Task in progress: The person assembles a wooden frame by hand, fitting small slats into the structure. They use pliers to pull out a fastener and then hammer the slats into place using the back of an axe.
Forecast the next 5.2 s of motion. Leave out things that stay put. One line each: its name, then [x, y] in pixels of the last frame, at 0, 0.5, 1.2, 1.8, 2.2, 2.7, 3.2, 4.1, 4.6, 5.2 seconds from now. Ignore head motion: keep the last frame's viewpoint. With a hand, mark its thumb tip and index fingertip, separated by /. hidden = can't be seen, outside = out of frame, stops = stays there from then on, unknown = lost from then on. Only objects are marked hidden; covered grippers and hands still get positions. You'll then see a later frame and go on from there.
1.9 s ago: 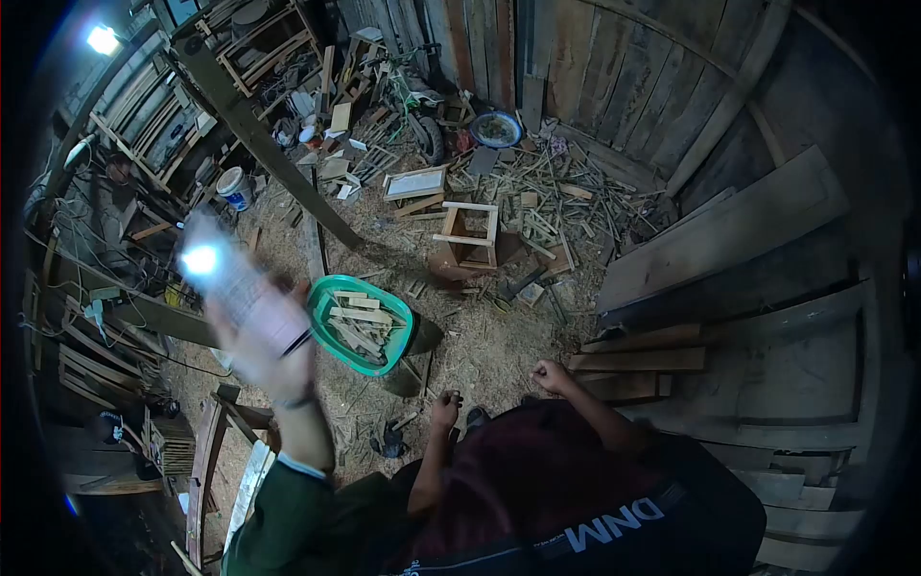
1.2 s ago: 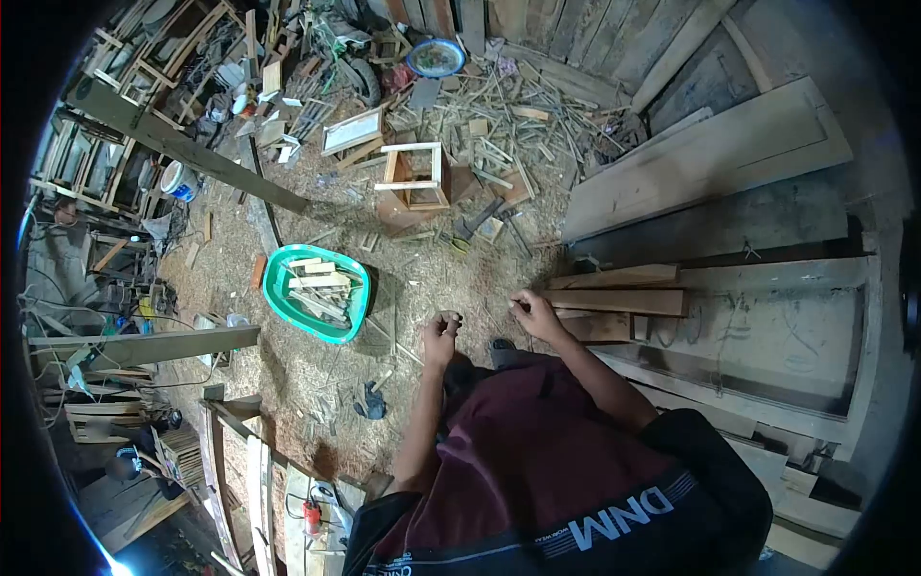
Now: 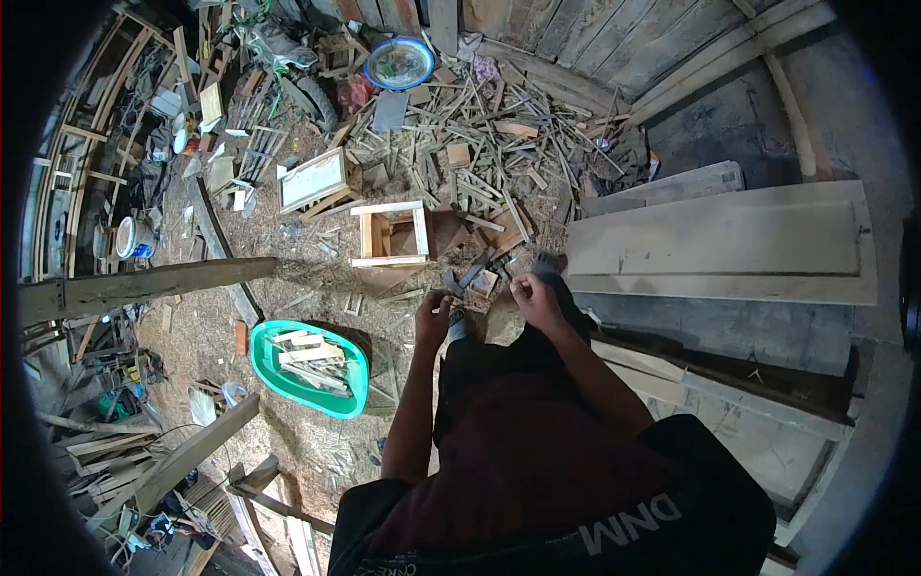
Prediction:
small wooden stool frame: [393, 235] [393, 235] [393, 235] [393, 235] [393, 235] [393, 235] [393, 235] [403, 260] [422, 300] [391, 262]
short wooden stick: hidden [479, 222] [479, 222] [479, 222] [478, 222] [464, 209] hidden hidden hidden hidden
left hand: [447, 298]/[448, 294] [495, 211]/[493, 211] [518, 240]/[509, 239] [478, 246]/[464, 239] [477, 218]/[469, 222] [468, 213]/[461, 212] [407, 244]/[393, 243] [428, 291]/[421, 281] [441, 313]/[433, 305] [421, 282]/[412, 275]
right hand: [513, 287]/[517, 280] [548, 180]/[548, 176] [536, 208]/[529, 188] [492, 224]/[490, 206] [490, 200]/[495, 179] [482, 201]/[485, 197] [448, 214]/[459, 203] [425, 261]/[435, 255] [434, 278]/[450, 284] [424, 248]/[425, 255]

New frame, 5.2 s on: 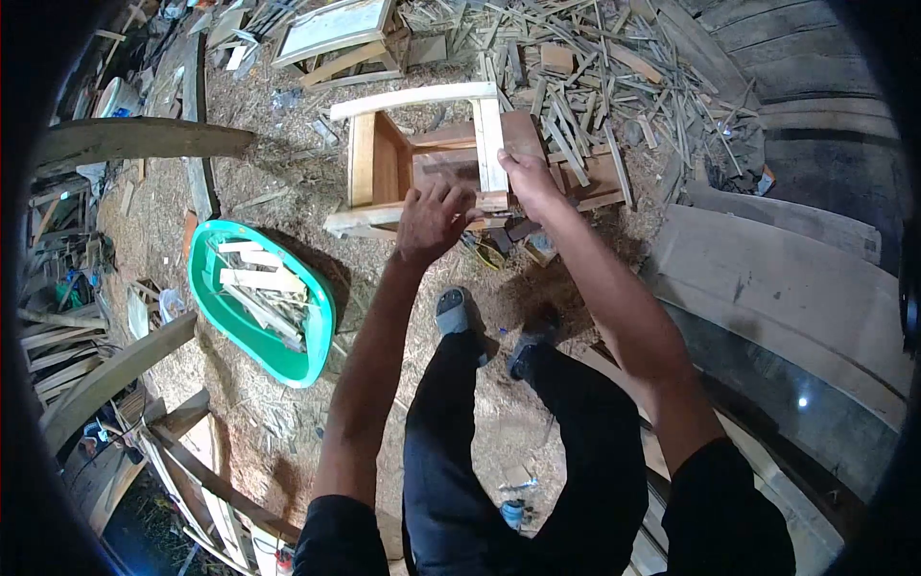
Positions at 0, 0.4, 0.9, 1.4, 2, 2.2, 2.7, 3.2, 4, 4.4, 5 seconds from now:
small wooden stool frame: [422, 161] [430, 134] [422, 133] [424, 133] [424, 131] [422, 133] [425, 137] [421, 138] [419, 136] stops
left hand: [476, 214]/[462, 195] [474, 179]/[468, 158] [470, 168]/[460, 150] [470, 153]/[468, 138] [472, 157]/[472, 138] [473, 161]/[472, 141] [479, 161]/[476, 142] [471, 170]/[476, 151] [469, 164]/[468, 148] [458, 146]/[457, 130] [443, 131]/[442, 118]
right hand: [499, 150]/[492, 166] [492, 131]/[483, 139] [492, 137]/[479, 138] [483, 162]/[482, 153] [484, 164]/[488, 159] [483, 167]/[482, 157] [482, 165]/[486, 157] [483, 170]/[488, 165] [479, 168]/[484, 164] [468, 154]/[475, 152] [460, 139]/[465, 134]

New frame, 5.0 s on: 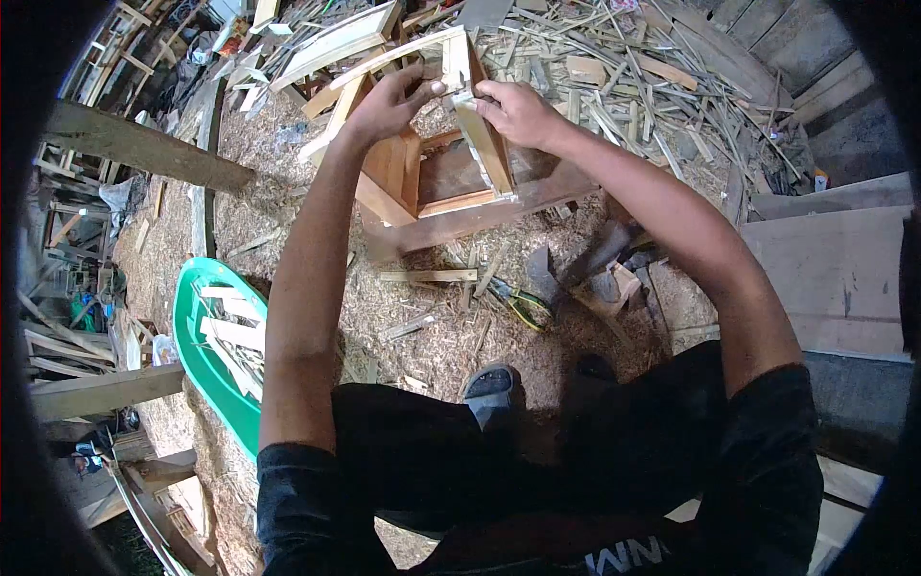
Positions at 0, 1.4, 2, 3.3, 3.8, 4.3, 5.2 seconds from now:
small wooden stool frame: [413, 132] [411, 132] [435, 134] [422, 88] [446, 127] [456, 142] [439, 137]
left hand: [443, 89]/[444, 82] [443, 110]/[449, 89] [472, 154]/[456, 154] [474, 186]/[462, 171] [498, 202]/[495, 183] [504, 211]/[502, 197] [497, 184]/[487, 172]
right hand: [470, 103]/[479, 102] [482, 114]/[485, 105] [533, 129]/[524, 129] [481, 152]/[492, 138] [501, 172]/[516, 157] [527, 194]/[534, 175] [521, 146]/[527, 138]

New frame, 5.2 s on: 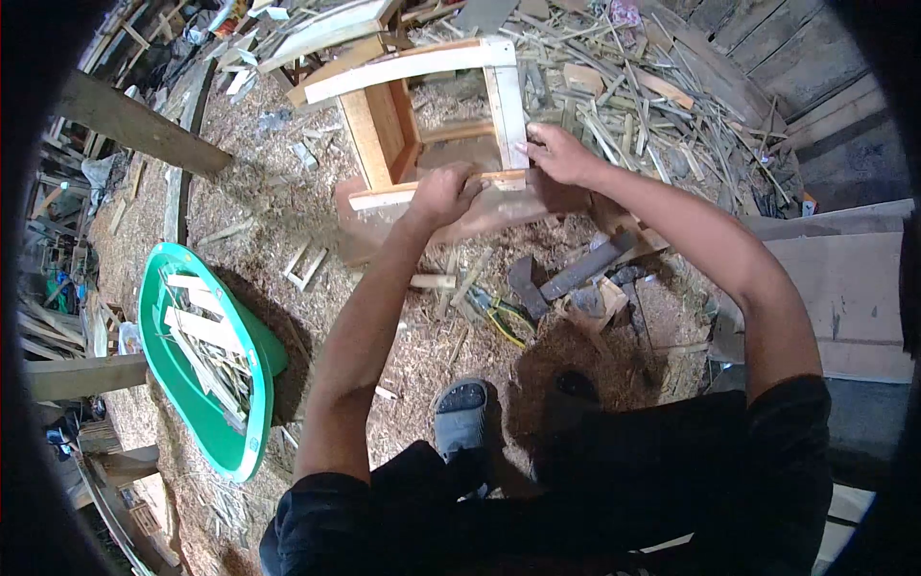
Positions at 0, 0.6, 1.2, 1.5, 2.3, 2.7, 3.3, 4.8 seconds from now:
small wooden stool frame: [429, 130] [451, 57] [453, 136] [453, 133] [453, 134] [444, 133] [448, 131] [461, 129]
left hand: [487, 184]/[477, 170] [508, 96]/[486, 99] [509, 153]/[480, 153] [515, 156]/[483, 148] [519, 166]/[491, 153] [507, 142]/[493, 118] [512, 145]/[495, 121] [532, 151]/[508, 121]
right hand: [515, 146]/[521, 138] [533, 69]/[527, 68] [540, 109]/[524, 117] [541, 112]/[524, 115] [544, 114]/[526, 122] [533, 104]/[518, 114] [540, 92]/[530, 109] [551, 110]/[529, 112]

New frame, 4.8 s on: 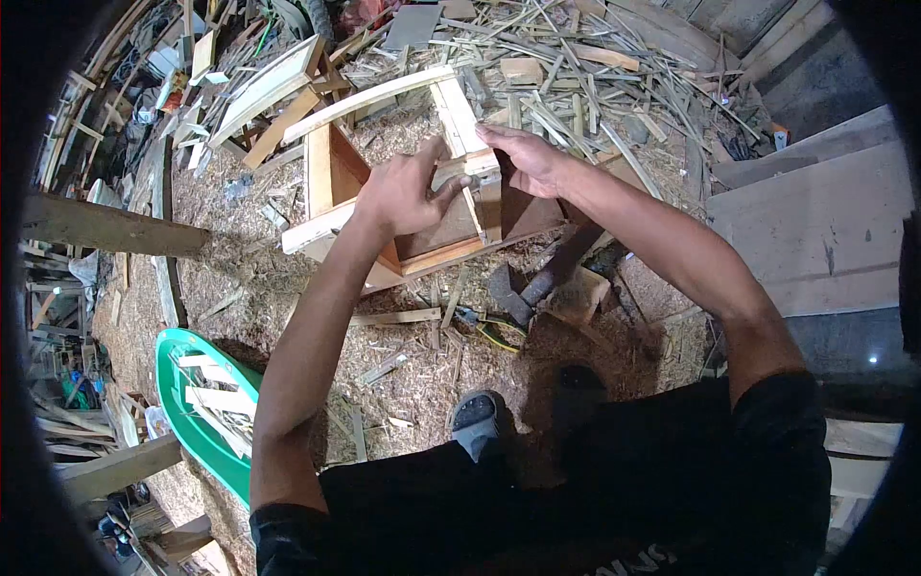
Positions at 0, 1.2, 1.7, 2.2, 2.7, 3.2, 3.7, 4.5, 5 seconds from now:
small wooden stool frame: [396, 176] [404, 174] [393, 181] [394, 185] [387, 188] [386, 190] [397, 223] [399, 210] [380, 199]
left hand: [465, 182]/[437, 156] [475, 213]/[446, 190] [481, 214]/[449, 186] [484, 211]/[452, 187] [485, 211]/[445, 192] [485, 212]/[443, 191] [351, 312]/[326, 272] [324, 292]/[315, 244] [351, 164]/[366, 181]
right hand: [478, 129]/[460, 135] [492, 162]/[470, 166] [494, 175]/[474, 172] [492, 180]/[472, 177] [492, 180]/[471, 175] [485, 180]/[468, 175] [341, 333]/[353, 265] [345, 310]/[335, 243] [381, 154]/[373, 110]

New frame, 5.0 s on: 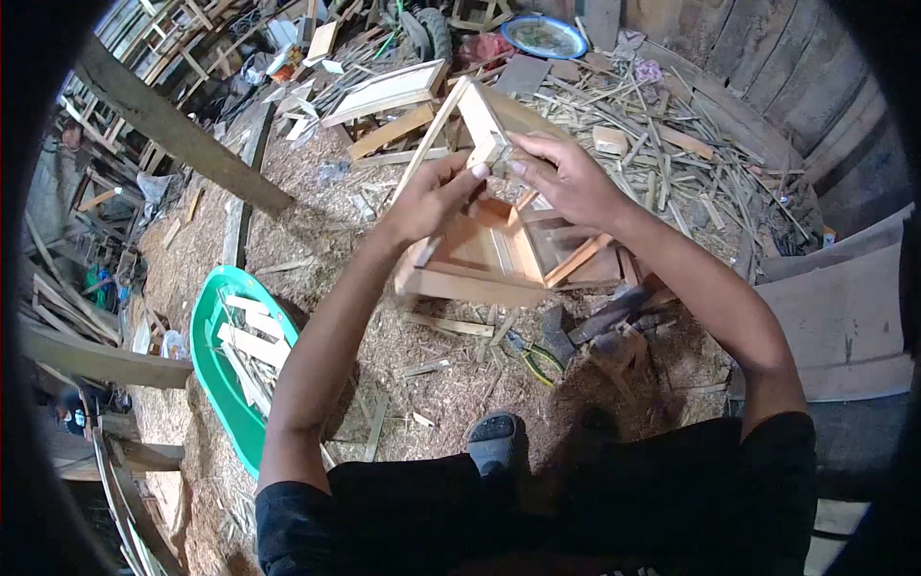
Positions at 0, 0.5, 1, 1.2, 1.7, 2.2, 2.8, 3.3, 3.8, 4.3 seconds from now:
small wooden stool frame: [497, 202] [482, 229] [545, 286] [545, 276] [546, 277] [549, 294] [549, 292] [540, 279] [513, 221] [507, 217]
left hand: [484, 168]/[487, 187] [553, 154]/[556, 169] [372, 188]/[405, 195] [410, 211]/[444, 198] [431, 200]/[452, 191] [498, 244]/[475, 209] [496, 242]/[471, 201] [492, 266]/[482, 214] [462, 176]/[458, 178] [458, 181]/[435, 153]
right hand: [510, 168]/[506, 136] [586, 106]/[553, 118] [599, 133]/[597, 169] [605, 140]/[599, 165] [620, 139]/[589, 165] [613, 161]/[591, 182] [620, 154]/[594, 177] [607, 187]/[590, 186] [596, 154]/[581, 152] [561, 169]/[579, 110]

